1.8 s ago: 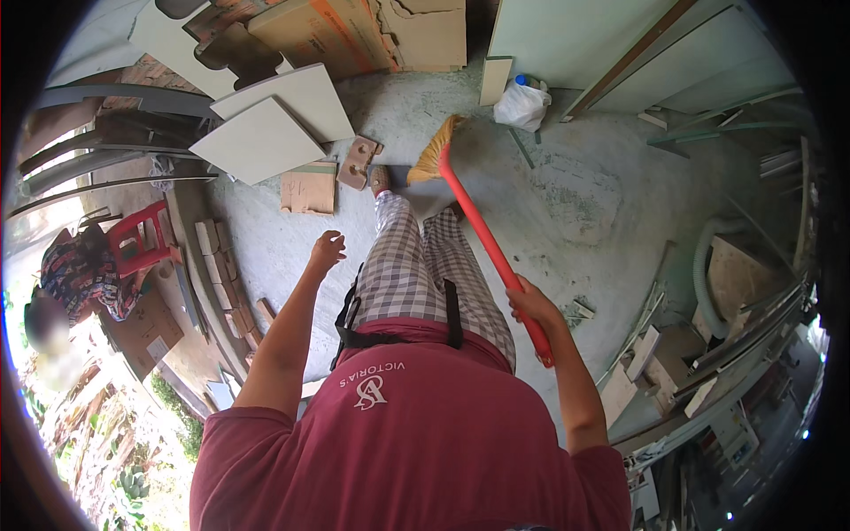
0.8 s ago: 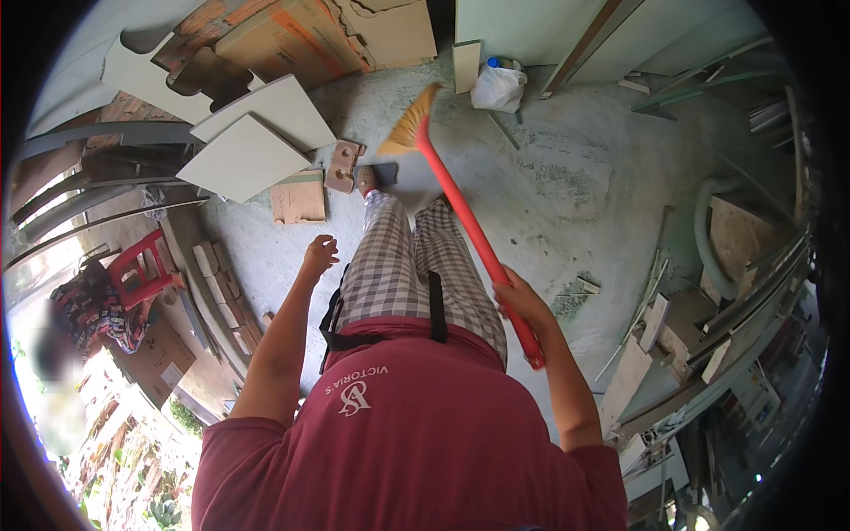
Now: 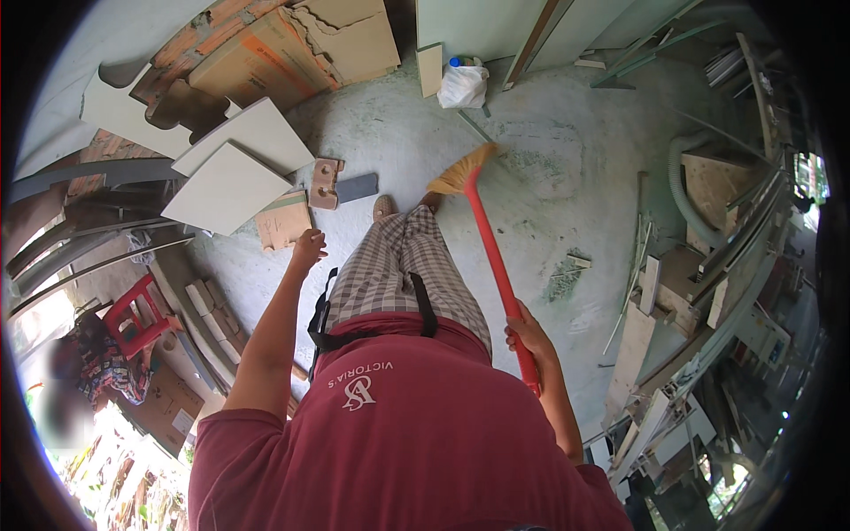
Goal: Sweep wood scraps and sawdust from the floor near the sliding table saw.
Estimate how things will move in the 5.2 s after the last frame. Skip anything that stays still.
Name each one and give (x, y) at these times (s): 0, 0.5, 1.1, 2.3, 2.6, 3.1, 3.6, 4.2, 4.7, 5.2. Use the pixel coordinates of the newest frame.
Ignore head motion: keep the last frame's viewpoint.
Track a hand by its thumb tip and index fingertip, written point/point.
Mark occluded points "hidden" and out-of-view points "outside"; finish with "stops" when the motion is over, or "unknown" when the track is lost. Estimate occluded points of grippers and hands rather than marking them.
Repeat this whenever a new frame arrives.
straw broom with red handle: (491, 250) (443, 220) (481, 280) (488, 248) (491, 224) (493, 214) (495, 209) (493, 210) (493, 205) (502, 203)
left hand: (322, 236)/(320, 234) (314, 239)/(312, 237) (293, 242)/(294, 241) (317, 227)/(317, 229) (327, 219)/(327, 221) (323, 220)/(322, 222) (320, 241)/(318, 242) (314, 225)/(313, 226) (311, 246)/(311, 247) (312, 221)/(310, 223)
right hand: (508, 318)/(509, 298) (467, 294)/(467, 273) (484, 322)/(487, 329) (499, 304)/(496, 316) (517, 290)/(518, 292) (514, 280)/(507, 287) (513, 271)/(508, 280) (508, 276)/(508, 283) (513, 259)/(512, 266) (519, 264)/(516, 269)

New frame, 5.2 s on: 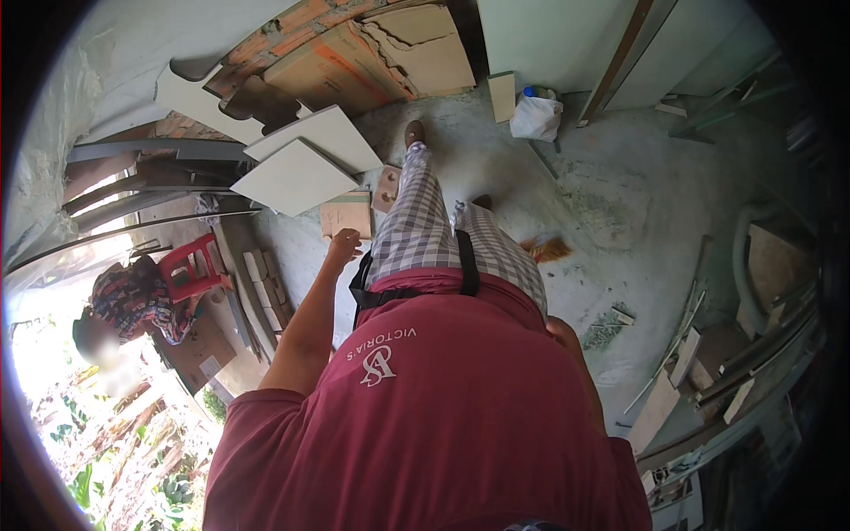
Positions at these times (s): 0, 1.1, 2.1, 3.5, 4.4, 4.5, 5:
straw broom with red handle: (542, 252) (531, 295) (506, 281) (510, 262) (421, 171) (426, 176) (414, 176)
left hand: (357, 235)/(357, 234) (352, 229)/(352, 231) (319, 218)/(319, 216) (340, 242)/(339, 241) (311, 221)/(309, 218) (311, 221)/(309, 219) (323, 213)/(322, 211)
right hand: (543, 315)/(539, 320) (527, 354)/(531, 347) (502, 321)/(503, 323) (517, 310)/(521, 311) (424, 190)/(425, 193) (431, 196)/(432, 199) (423, 197)/(425, 195)

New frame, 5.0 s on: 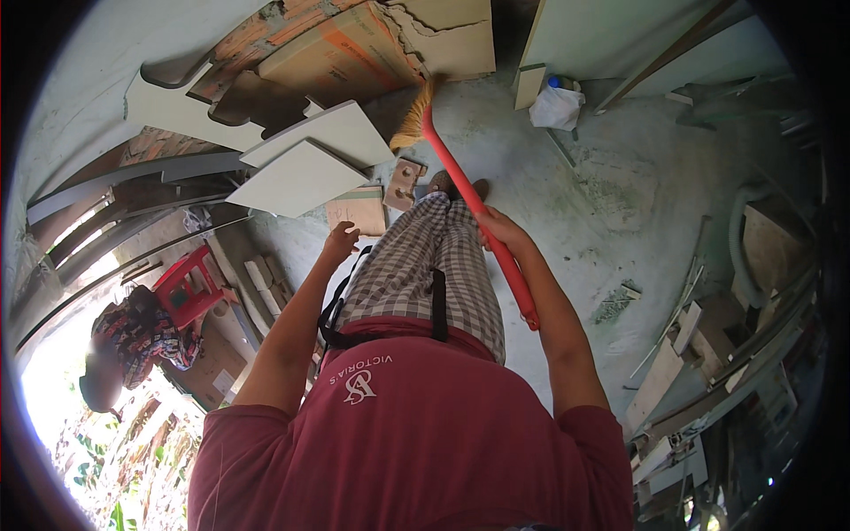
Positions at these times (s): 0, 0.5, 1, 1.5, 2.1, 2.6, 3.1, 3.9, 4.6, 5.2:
straw broom with red handle: (465, 190) (520, 251) (499, 204) (549, 280) (524, 259) (593, 339) (517, 252) (605, 314) (583, 298) (574, 337)
thin green scrap strip: (560, 149) (560, 149) (560, 149) (560, 149) (560, 149) (560, 149) (560, 149) (624, 243) (645, 282) (645, 282)
left hand: (358, 231)/(352, 226) (352, 230)/(348, 226) (346, 221)/(342, 217) (356, 230)/(352, 225) (378, 259)/(373, 254) (421, 268)/(415, 261) (419, 280)/(412, 272) (420, 270)/(412, 261) (411, 277)/(404, 270) (429, 264)/(421, 254)
right hand: (479, 215)/(477, 209) (522, 268)/(521, 264) (503, 217)/(499, 216) (545, 297)/(545, 295) (532, 285)/(529, 274) (590, 359)/(592, 350) (525, 276)/(520, 259) (602, 332)/(602, 324) (582, 317)/(581, 312) (567, 366)/(573, 353)

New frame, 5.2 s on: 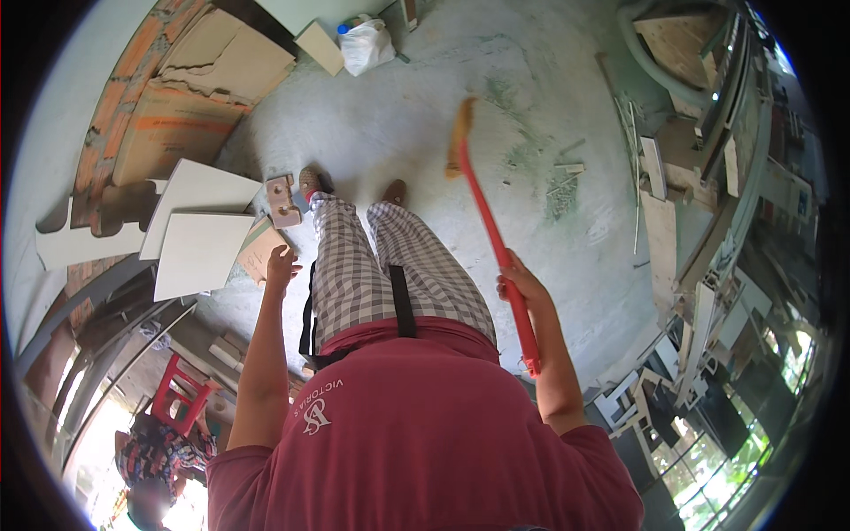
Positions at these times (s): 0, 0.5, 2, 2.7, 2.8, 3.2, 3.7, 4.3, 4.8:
straw broom with red handle: (493, 232) (513, 247) (484, 161) (457, 108) (473, 119) (446, 111) (526, 183) (494, 65) (519, 95)
left hand: (292, 249)/(287, 245) (283, 255)/(278, 251) (295, 261)/(289, 259) (288, 255)/(284, 255) (289, 250)/(285, 249) (291, 219)/(287, 217) (283, 242)/(280, 240) (277, 230)/(274, 221) (261, 143)/(257, 142)
right hand: (504, 268)/(507, 250) (518, 274)/(519, 275) (503, 186)/(502, 192) (476, 117)/(471, 127) (489, 132)/(486, 141) (469, 124)/(464, 130) (536, 200)/(531, 207) (508, 83)/(505, 91) (528, 121)/(521, 129)

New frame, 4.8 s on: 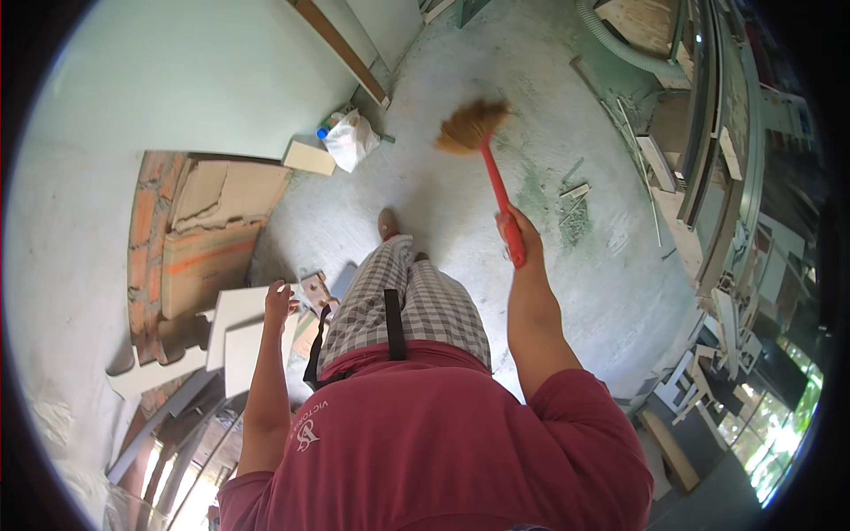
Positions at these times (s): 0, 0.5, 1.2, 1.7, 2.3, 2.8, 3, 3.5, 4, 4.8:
straw broom with red handle: (497, 182) (533, 232) (523, 114) (579, 185) (491, 80) (592, 145) (573, 153) (434, 259) (578, 223) (571, 211)
left hand: (288, 286)/(284, 282) (295, 246)/(293, 242) (308, 142)/(300, 140) (336, 114)/(328, 112) outside outside outside (470, 0)/outside (493, 40)/(487, 34) (533, 63)/(529, 59)
right hand: (510, 208)/(506, 217) (527, 265)/(530, 255) (525, 147)/(518, 151) (567, 212)/(563, 210) (484, 98)/(477, 103) (573, 151)/(575, 154) (543, 176)/(546, 180) (423, 253)/(414, 251) (569, 201)/(563, 201) (568, 199)/(563, 200)

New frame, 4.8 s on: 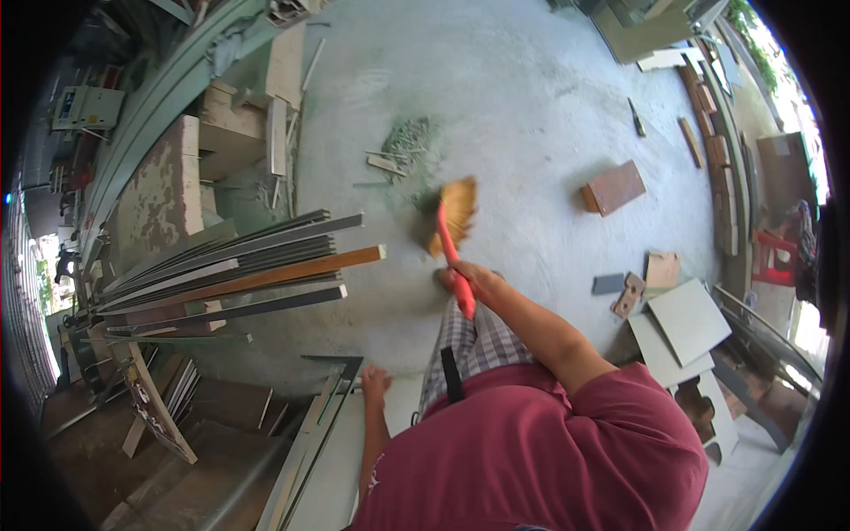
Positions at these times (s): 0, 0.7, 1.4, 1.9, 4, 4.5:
straw broom with red handle: (450, 250) (631, 160) (559, 132) (641, 99) (690, 71) (678, 66)
left hand: (380, 367)/(374, 363) (424, 343)/(415, 343) (489, 299)/(474, 302) (478, 234)/(466, 238) (526, 171)/(515, 181) (574, 141)/(558, 151)
right hand: (446, 265)/(450, 268) (631, 188)/(631, 188) (588, 164)/(576, 158) (643, 123)/(644, 126) (691, 82)/(692, 88) (684, 80)/(686, 84)

